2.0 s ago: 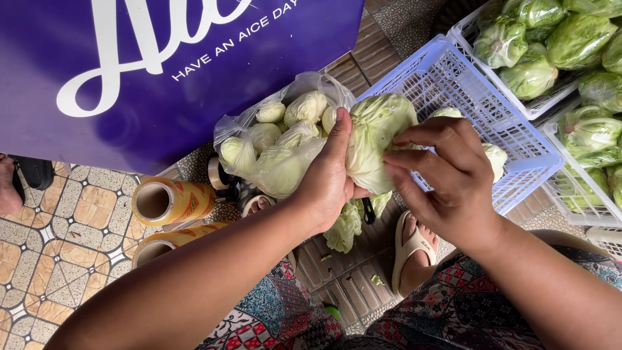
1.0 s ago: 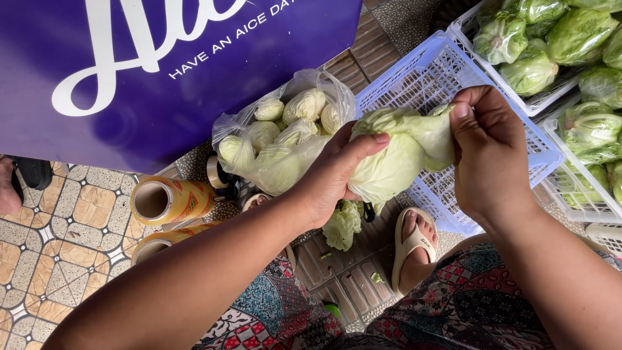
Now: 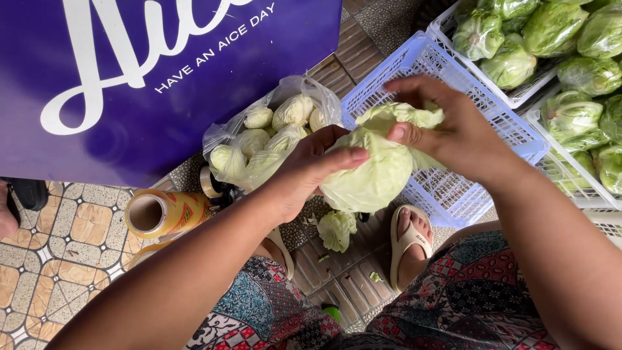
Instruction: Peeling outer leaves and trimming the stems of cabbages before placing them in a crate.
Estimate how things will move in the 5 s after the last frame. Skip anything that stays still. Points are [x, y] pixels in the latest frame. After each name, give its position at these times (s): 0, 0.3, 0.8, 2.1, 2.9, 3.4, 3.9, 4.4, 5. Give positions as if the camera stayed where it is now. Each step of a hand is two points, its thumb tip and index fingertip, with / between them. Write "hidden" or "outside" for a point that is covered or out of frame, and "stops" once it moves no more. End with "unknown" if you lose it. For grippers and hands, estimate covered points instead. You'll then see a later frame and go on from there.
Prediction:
pale green cabbage: [367, 171] [371, 165] [356, 161] [380, 133] [391, 129] [385, 134] [375, 138] [363, 155] [355, 154]
outer cabbage leaf: [403, 124] [401, 121] [380, 143] hidden hidden hidden hidden hidden hidden
left hand: [360, 159]/[356, 152] [348, 132]/[347, 132] [348, 117]/[346, 132] [354, 142]/[337, 109] [352, 142]/[347, 108] [343, 155]/[343, 112] [330, 152]/[337, 116] [369, 154]/[351, 121] [370, 148]/[347, 128]
right hand: [393, 136]/[383, 100] [386, 128]/[378, 114] [379, 145]/[363, 125] [427, 113]/[392, 111] [433, 104]/[397, 108] [435, 122]/[384, 99] [420, 135]/[377, 100] [405, 115]/[359, 120] [380, 171]/[352, 128]

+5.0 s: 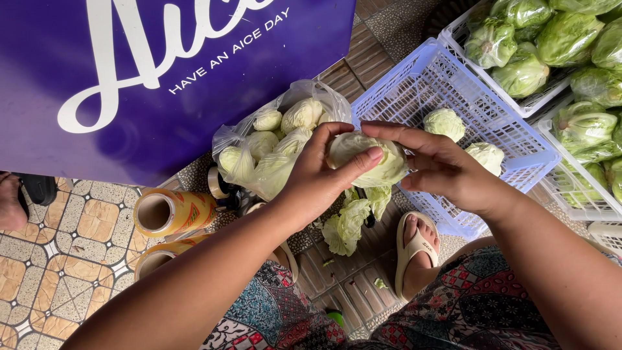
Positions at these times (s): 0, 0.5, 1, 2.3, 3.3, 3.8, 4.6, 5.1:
pale green cabbage: [367, 159] [364, 159] [366, 163] [365, 168] [368, 167] [378, 201] [391, 170] [379, 176]
left hand: [384, 154]/[360, 133] [367, 144]/[353, 139] [366, 141]/[358, 144] [356, 131]/[365, 136] [347, 121]/[380, 152] [346, 132]/[381, 203] [388, 195]/[391, 167] [369, 158]/[382, 152]
right hand: [393, 177]/[365, 134] [390, 184]/[367, 129] [397, 143]/[382, 137] [404, 140]/[398, 127] [396, 146]/[403, 148] [394, 159]/[388, 156] [434, 110]/[441, 112] [435, 107]/[444, 114]

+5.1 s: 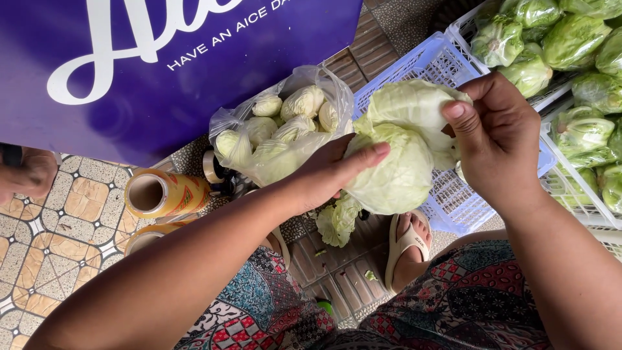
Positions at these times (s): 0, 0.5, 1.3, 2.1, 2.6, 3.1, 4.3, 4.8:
pale green cabbage: [389, 169] [398, 189] [388, 165] [369, 160] [363, 151] [471, 107] [456, 188] [456, 188]
outer cabbage leaf: [418, 112] [422, 108] [458, 139] [419, 128] [407, 144] [395, 160] hidden hidden
left hand: [384, 150]/[391, 146] [381, 158]/[385, 160] [374, 149]/[368, 126] [363, 130]/[379, 133] [343, 113]/[360, 128] [396, 205]/[390, 160] unknown
right hand: [452, 102]/[459, 110] [459, 79]/[470, 89] [419, 139]/[401, 128] [416, 116]/[437, 113] [391, 148]/[393, 115] [467, 138]/[468, 91] [310, 186]/[305, 186] [266, 156]/[272, 135]

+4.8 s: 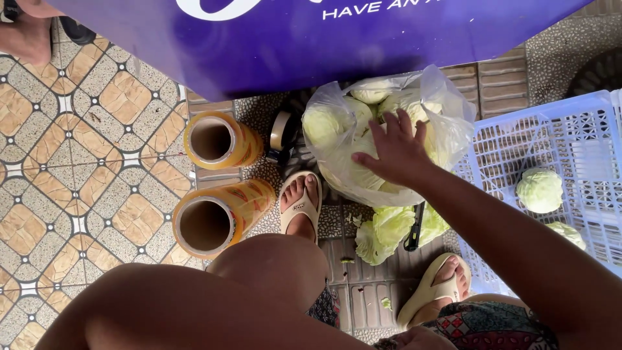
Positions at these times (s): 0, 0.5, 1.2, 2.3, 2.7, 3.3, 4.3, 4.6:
oval pale green cabbage: [367, 163] [373, 150] outside [620, 294] outside [577, 282] [576, 285] [585, 301]
right hand: [355, 155]/[369, 130] [367, 164]/[397, 127] outside outside outside [559, 319]/outside outside outside

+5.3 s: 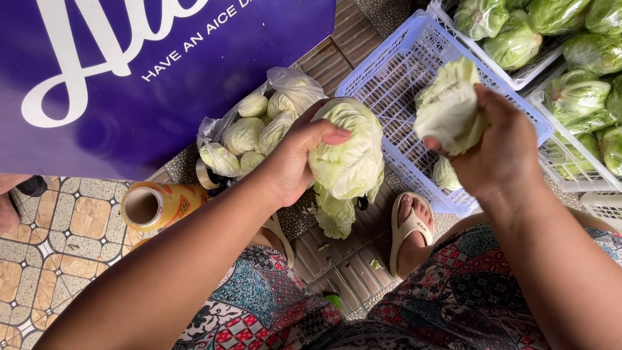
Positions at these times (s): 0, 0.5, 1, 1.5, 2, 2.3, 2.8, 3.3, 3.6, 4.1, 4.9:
oval pale green cabbage: [346, 149] [335, 151] [324, 186] [365, 157] [395, 142] [375, 148] [367, 141] [362, 147] [350, 138] [350, 119] [334, 154]
outer cabbage leaf: hidden hidden hidden hidden hidden hidden hidden hidden hidden [406, 108] [396, 143]
left hand: [340, 137]/[344, 139] [310, 117]/[339, 115] [308, 143]/[366, 152] [350, 121]/[349, 116] [346, 110]/[354, 107] [357, 152]/[374, 122] [381, 181]/[357, 95] [352, 122]/[345, 97] [341, 111]/[329, 99] [365, 141]/[332, 70] [310, 102]/[333, 119]
right hand: [475, 89]/[451, 83] [402, 129]/[392, 105] [403, 134]/[393, 124] [402, 128]/[377, 131] [434, 108]/[396, 102] [410, 150]/[384, 111] [381, 184]/[384, 104] [373, 183]/[382, 141] [373, 178]/[385, 143] [412, 129]/[435, 114] [419, 139]/[405, 124]

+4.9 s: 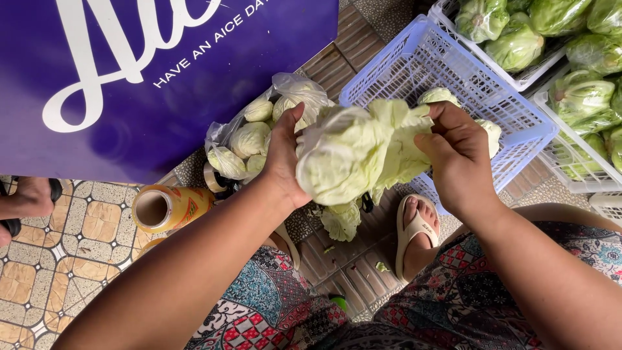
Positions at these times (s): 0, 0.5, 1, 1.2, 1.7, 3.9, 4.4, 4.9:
oval pale green cabbage: [340, 156] [316, 142] [353, 150] [378, 143] [376, 155] [420, 148] stops
round pale green cabbage: [251, 139] [251, 139] [251, 139] [251, 139] [251, 139] [222, 140] [210, 130] [265, 91]
outer cabbage leaf: [401, 144] [445, 115] hidden hidden hidden hidden hidden hidden
left hand: [317, 104]/[339, 121] [326, 118]/[349, 125] [351, 143]/[376, 179] [328, 122]/[386, 194] [353, 131]/[363, 149] unknown
right hand: [424, 140]/[410, 125] [483, 112]/[476, 118] [384, 158]/[371, 93] [384, 149]/[383, 89] [459, 102]/[391, 104] [246, 153]/[230, 135] [227, 134]/[238, 120] [321, 85]/[320, 68]

